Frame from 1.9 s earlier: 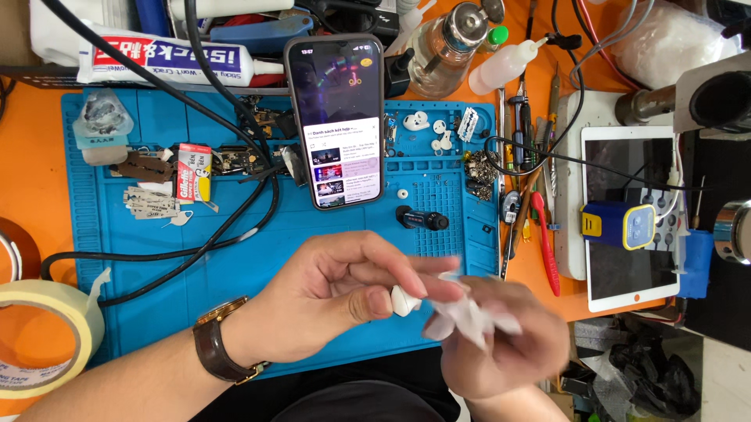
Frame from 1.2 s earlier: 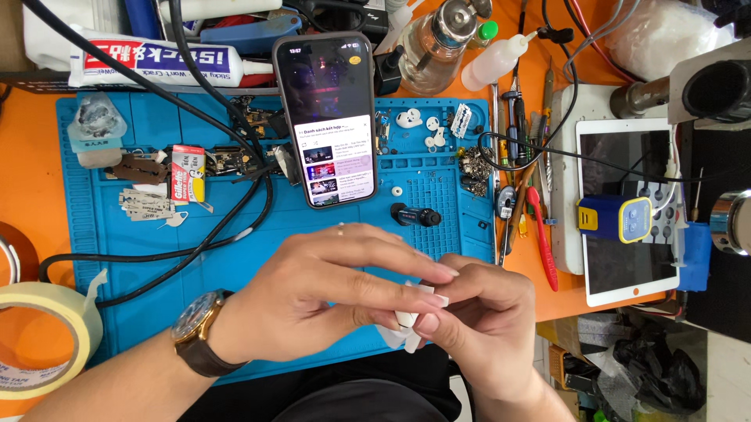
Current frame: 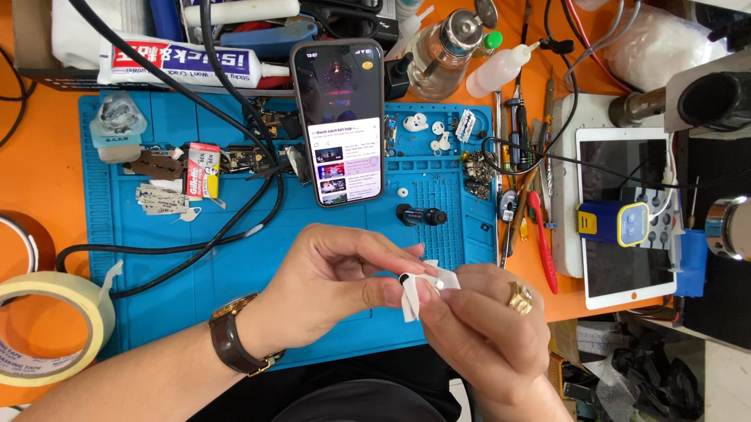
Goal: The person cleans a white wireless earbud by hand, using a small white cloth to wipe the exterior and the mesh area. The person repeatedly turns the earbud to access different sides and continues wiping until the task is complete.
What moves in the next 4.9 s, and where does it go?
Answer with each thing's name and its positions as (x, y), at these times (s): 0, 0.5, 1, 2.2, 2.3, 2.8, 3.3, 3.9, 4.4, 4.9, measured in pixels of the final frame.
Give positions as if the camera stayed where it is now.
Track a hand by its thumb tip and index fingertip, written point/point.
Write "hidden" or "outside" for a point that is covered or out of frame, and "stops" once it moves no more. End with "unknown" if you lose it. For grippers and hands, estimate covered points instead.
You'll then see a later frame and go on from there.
white wireless earbud: (419, 282) (413, 283) (407, 287) (401, 258) (401, 258) (400, 265) (405, 273) (402, 280) (404, 287) (408, 290)
small white cloth: (425, 293) (412, 320) (408, 332) (553, 185) stops
small pointed scalpel blade: hidden hidden (419, 259) hidden hidden hidden hidden hidden hidden (424, 298)
left hand: (402, 296)/(415, 273) (398, 290)/(418, 271) (392, 296)/(404, 270) (391, 266)/(419, 228) (391, 265)/(422, 238) (391, 267)/(415, 261) (394, 270)/(427, 271) (396, 286)/(415, 265) (411, 302)/(422, 274) (411, 297)/(425, 274)
right hand: (414, 295)/(429, 298) (414, 322)/(418, 325) (412, 344)/(423, 340) (428, 278)/(415, 260) (424, 278)/(414, 267) (475, 326)/(470, 320) (420, 314)/(420, 298) (411, 317)/(415, 303) (456, 323)/(461, 302) (436, 326)/(439, 316)

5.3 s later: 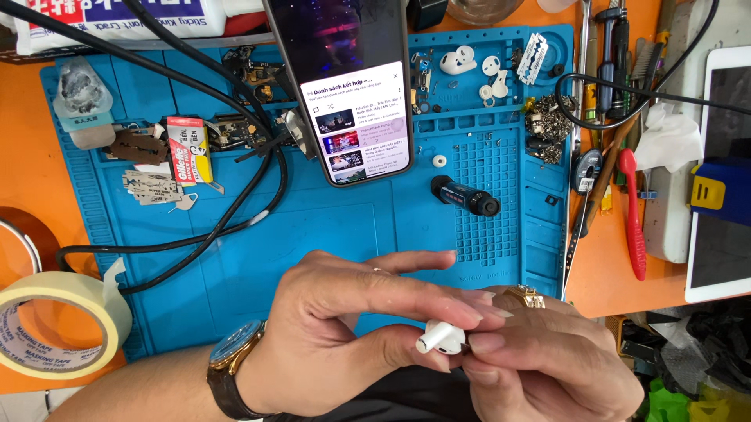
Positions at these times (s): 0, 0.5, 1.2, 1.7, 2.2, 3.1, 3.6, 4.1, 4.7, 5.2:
white wireless earbud: (442, 339) (443, 340) (426, 320) (464, 369) (466, 364) (466, 353) (464, 384) (470, 392) (469, 393) (434, 316)
left hand: (449, 350)/(471, 314) (445, 343)/(470, 313) (434, 337)/(438, 295) (450, 398)/(438, 345) (435, 368)/(430, 350) (452, 376)/(466, 327) (448, 400)/(449, 356) (446, 399)/(452, 370) (450, 402)/(456, 366) (436, 332)/(436, 292)
right hand: (480, 361)/(484, 340) (478, 362)/(475, 340) (482, 318)/(468, 318) (501, 377)/(497, 316) (469, 353)/(473, 332) (481, 345)/(492, 323) (459, 378)/(482, 362) (457, 382)/(480, 361) (459, 383)/(476, 361) (420, 319)/(455, 316)

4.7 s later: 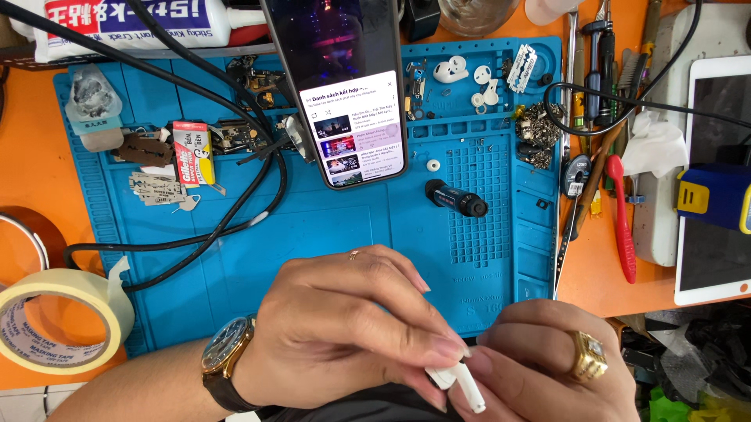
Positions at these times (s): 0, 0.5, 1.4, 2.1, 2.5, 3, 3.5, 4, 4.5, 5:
white wireless earbud: (454, 379) (422, 306) (405, 321) (428, 411) (431, 419) (428, 412) (432, 411) (436, 417) (428, 404) (415, 355)
small pointed scalpel blade: hidden hidden hidden (456, 403) (446, 404) (435, 396) hidden hidden hidden hidden
left hand: (438, 388)/(442, 353) (425, 321)/(424, 283) (385, 319)/(406, 299) (421, 379)/(429, 380) (423, 403)/(432, 399) (418, 400)/(421, 393) (431, 406)/(429, 407) (428, 420)/(436, 415) (419, 396)/(420, 379) (409, 376)/(405, 331)
right hand: (449, 376)/(466, 354) (415, 318)/(450, 316) (422, 320)/(402, 304) outside/(479, 389) outside/(464, 393) outside/(454, 389) outside/(451, 389) outside/(449, 396) outside/(452, 387) (508, 393)/(509, 358)

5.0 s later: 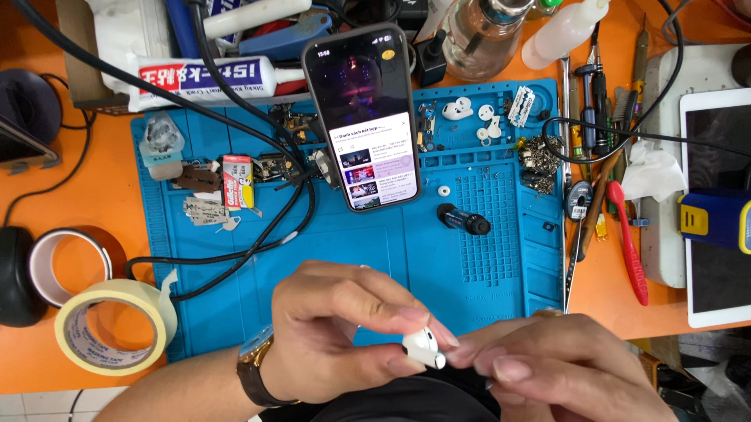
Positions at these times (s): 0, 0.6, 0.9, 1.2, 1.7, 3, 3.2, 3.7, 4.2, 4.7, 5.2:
white wireless earbud: (422, 348) (425, 377) (430, 381) (432, 383) (435, 379) (478, 335) (461, 330) (454, 325) (457, 325) (453, 317) (454, 342)
small pointed scalpel blade: hidden (461, 397) hidden hidden hidden hidden (458, 279) stops
left hand: (417, 367)/(414, 327) (418, 396)/(419, 353) (422, 399)/(422, 357) (422, 398)/(426, 355) (419, 386)/(438, 348) (449, 347)/(449, 300) (440, 330)/(445, 358) (443, 313)/(430, 380) (450, 310)/(429, 369) (447, 304)/(419, 345) (457, 334)/(425, 380)
right hand: (509, 393)/(507, 358) (469, 405)/(463, 360) (463, 402)/(454, 374) (463, 396)/(455, 362) (474, 369)/(463, 347) (494, 323)/(500, 320) (473, 330)/(489, 321) (458, 339)/(468, 316) (462, 327)/(460, 307) (471, 322)/(459, 307) (451, 345)/(456, 316)

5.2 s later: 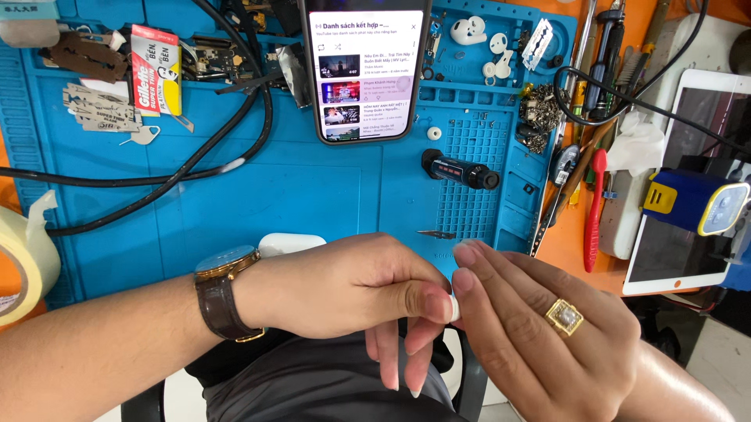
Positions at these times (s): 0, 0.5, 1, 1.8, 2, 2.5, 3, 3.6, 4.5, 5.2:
white wireless earbud: (452, 308) (456, 321) (449, 376) (458, 343) (464, 299) (507, 292) (499, 282) (492, 298) (397, 270) (397, 270)
left hand: (458, 300)/(410, 347) (441, 359)/(448, 377) (438, 373)/(399, 356) (446, 345)/(395, 361) (450, 296)/(387, 299) (464, 299)/(482, 256) (461, 293)/(469, 284) (386, 371)/(459, 242) (135, 356)/(121, 366) (106, 324)/(65, 279)
right hand: (448, 311)/(457, 280) (465, 349)/(458, 324) (451, 369)/(453, 346) (452, 388)/(443, 311) (458, 326)/(454, 279) (506, 293)/(484, 261) (502, 299)/(518, 258) (488, 311)/(490, 268) (420, 343)/(425, 333) (406, 293)/(414, 249)

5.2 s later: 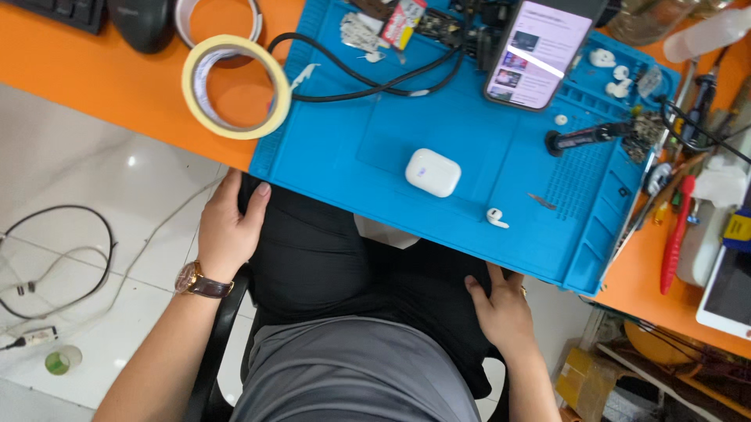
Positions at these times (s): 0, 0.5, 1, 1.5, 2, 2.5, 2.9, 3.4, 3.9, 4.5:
white wireless earbud: (496, 217) (496, 217) (498, 217) (515, 270) (501, 279) (497, 273) (488, 288) (509, 265) (511, 261) (507, 273)
left hand: (264, 187)/(248, 150) (305, 198)/(317, 180) (425, 231)/(435, 211) (510, 261)/(527, 260) (511, 252)/(506, 268) (499, 261)/(484, 278) (481, 275)/(454, 285) (518, 260)/(502, 259) (513, 259)/(507, 251) (512, 257)/(499, 272)
right hand: (470, 279)/(485, 247) (505, 290)/(489, 270) (498, 224)/(501, 207) (518, 271)/(524, 254) (516, 280)/(513, 264) (521, 273)/(515, 259) (507, 279)/(500, 266) (529, 262)/(520, 253) (532, 260)/(523, 249) (524, 270)/(514, 260)

